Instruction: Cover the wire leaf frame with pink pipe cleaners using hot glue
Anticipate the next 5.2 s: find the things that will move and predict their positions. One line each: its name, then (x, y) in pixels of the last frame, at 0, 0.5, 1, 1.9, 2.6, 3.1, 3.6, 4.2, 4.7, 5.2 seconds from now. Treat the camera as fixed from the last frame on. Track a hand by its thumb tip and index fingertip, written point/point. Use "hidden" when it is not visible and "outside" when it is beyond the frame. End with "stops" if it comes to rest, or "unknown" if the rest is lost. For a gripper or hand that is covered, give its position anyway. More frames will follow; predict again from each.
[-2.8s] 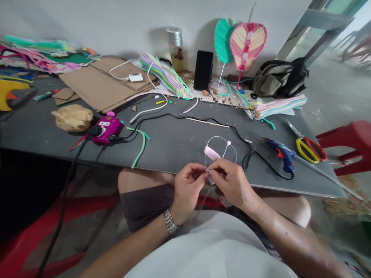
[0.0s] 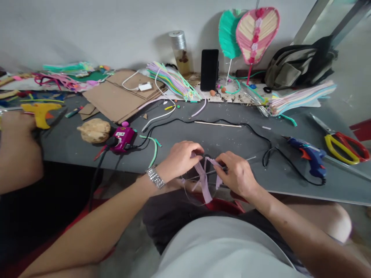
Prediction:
wire leaf frame with pink pipe cleaners: (204, 178) (210, 176) (216, 177) (216, 180) (220, 175) (218, 174) (222, 172) stops
blue hot glue gun: (310, 153) (310, 153) (310, 153) (310, 153) (310, 153) (310, 153) (312, 153) (313, 156) (267, 160) (250, 162)
left hand: (202, 158)/(204, 156) (209, 158)/(211, 159) (208, 158)/(209, 159) (207, 158)/(210, 160) (208, 156)/(209, 160) (208, 158)/(209, 160) (213, 158)/(211, 162) stops
right hand: (217, 164)/(217, 166) (221, 160)/(221, 163) (221, 163)/(217, 166) (219, 163)/(218, 165) (223, 162)/(220, 164) (230, 160)/(227, 162) (311, 154)/(320, 168) (295, 167)/(292, 166) (250, 171)/(252, 169) (236, 169)/(240, 169)

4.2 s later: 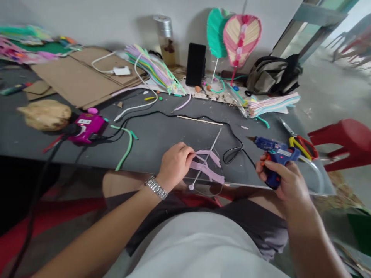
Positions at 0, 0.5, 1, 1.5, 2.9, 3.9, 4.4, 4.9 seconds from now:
wire leaf frame with pink pipe cleaners: (203, 166) (204, 165) (204, 166) (203, 166) (209, 167) (212, 173) stops
blue hot glue gun: (278, 153) (241, 155) (226, 156) (218, 157) (230, 155) (216, 155) stops
left hand: (192, 153)/(193, 156) (191, 153)/(192, 156) (193, 153)/(193, 157) (193, 151)/(193, 157) (198, 152)/(197, 158) (204, 161)/(204, 165) (206, 158)/(205, 165) (207, 162)/(203, 166)
right hand: (264, 162)/(262, 162) (227, 166)/(229, 165) (214, 163)/(218, 164) (209, 164)/(211, 162) (216, 161)/(217, 162) (212, 162)/(216, 164) stops

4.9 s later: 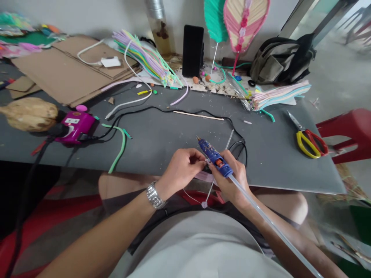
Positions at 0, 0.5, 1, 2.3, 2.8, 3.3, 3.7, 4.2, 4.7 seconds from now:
blue hot glue gun: (216, 158) (216, 158) (218, 159) (224, 154) (244, 171) (238, 177) stops
right hand: (214, 164)/(218, 166) (215, 164)/(218, 166) (216, 165)/(221, 168) (217, 161)/(222, 162) (229, 176)/(241, 180) (229, 179)/(235, 180) (230, 178)/(234, 180) stops

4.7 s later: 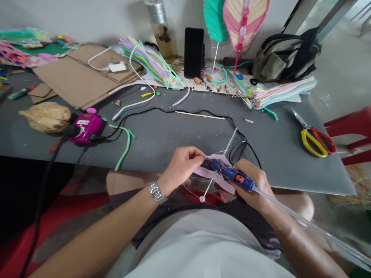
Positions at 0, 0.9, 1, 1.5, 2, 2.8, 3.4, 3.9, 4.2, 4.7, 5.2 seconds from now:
wire leaf frame with pink pipe cleaners: (214, 173) (215, 173) (215, 173) (215, 173) (214, 173) (211, 171) (199, 173) (211, 189) (213, 197) stops
blue hot glue gun: (234, 175) (234, 176) (234, 176) (235, 176) (234, 176) (278, 142) (273, 145) stops
left hand: (205, 159)/(204, 162) (205, 159)/(205, 162) (205, 159)/(205, 162) (205, 159)/(205, 163) (206, 159)/(204, 163) (201, 156)/(198, 161) (186, 156)/(187, 159) (197, 169)/(195, 170) (201, 174)/(200, 177) (202, 172)/(199, 178) (205, 172)/(199, 179)
right hand: (233, 176)/(236, 179) (233, 176)/(238, 181) (233, 176)/(238, 182) (232, 176)/(239, 183) (232, 177)/(237, 182) (266, 147)/(266, 150) (226, 170)/(223, 169) (213, 177)/(208, 175) (210, 186)/(212, 186) (208, 181)/(215, 186) (206, 179)/(215, 186)

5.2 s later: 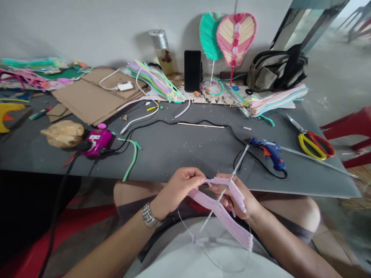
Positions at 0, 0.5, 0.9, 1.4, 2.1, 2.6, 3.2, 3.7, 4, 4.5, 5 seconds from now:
wire leaf frame with pink pipe cleaners: (216, 204) (216, 205) (218, 205) (220, 206) (221, 206) (220, 207) (221, 207) (221, 208) (220, 208) (221, 210) (224, 212)
left hand: (207, 180)/(202, 186) (205, 181)/(202, 188) (206, 181)/(203, 187) (206, 185)/(204, 189) (208, 183)/(204, 189) (210, 182)/(204, 189) (211, 182)/(206, 190) (210, 183)/(206, 192) stops
right hand: (209, 186)/(218, 193) (208, 188)/(220, 193) (210, 189)/(218, 191) (213, 190)/(220, 192) (214, 189)/(220, 192) (213, 189)/(220, 192) (213, 191)/(218, 192) (212, 191)/(219, 193) (212, 191)/(217, 194) (213, 192)/(220, 195) (216, 193)/(221, 195)

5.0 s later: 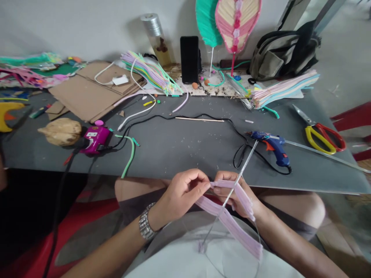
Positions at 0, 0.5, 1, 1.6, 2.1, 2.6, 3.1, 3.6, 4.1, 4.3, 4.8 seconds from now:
left hand: (208, 181)/(206, 190) (208, 185)/(206, 190) (203, 179)/(209, 182) (206, 185)/(206, 189) (206, 183)/(206, 188) (209, 182)/(205, 187) (212, 183)/(210, 188) stops
right hand: (214, 191)/(220, 192) (216, 191)/(221, 193) (216, 191)/(222, 192) (217, 190)/(220, 190) (228, 189)/(222, 185) (251, 169)/(227, 189) (233, 175)/(236, 191) (232, 174)/(234, 189) (233, 174)/(235, 190) (235, 172)/(240, 189) (236, 173)/(240, 190)

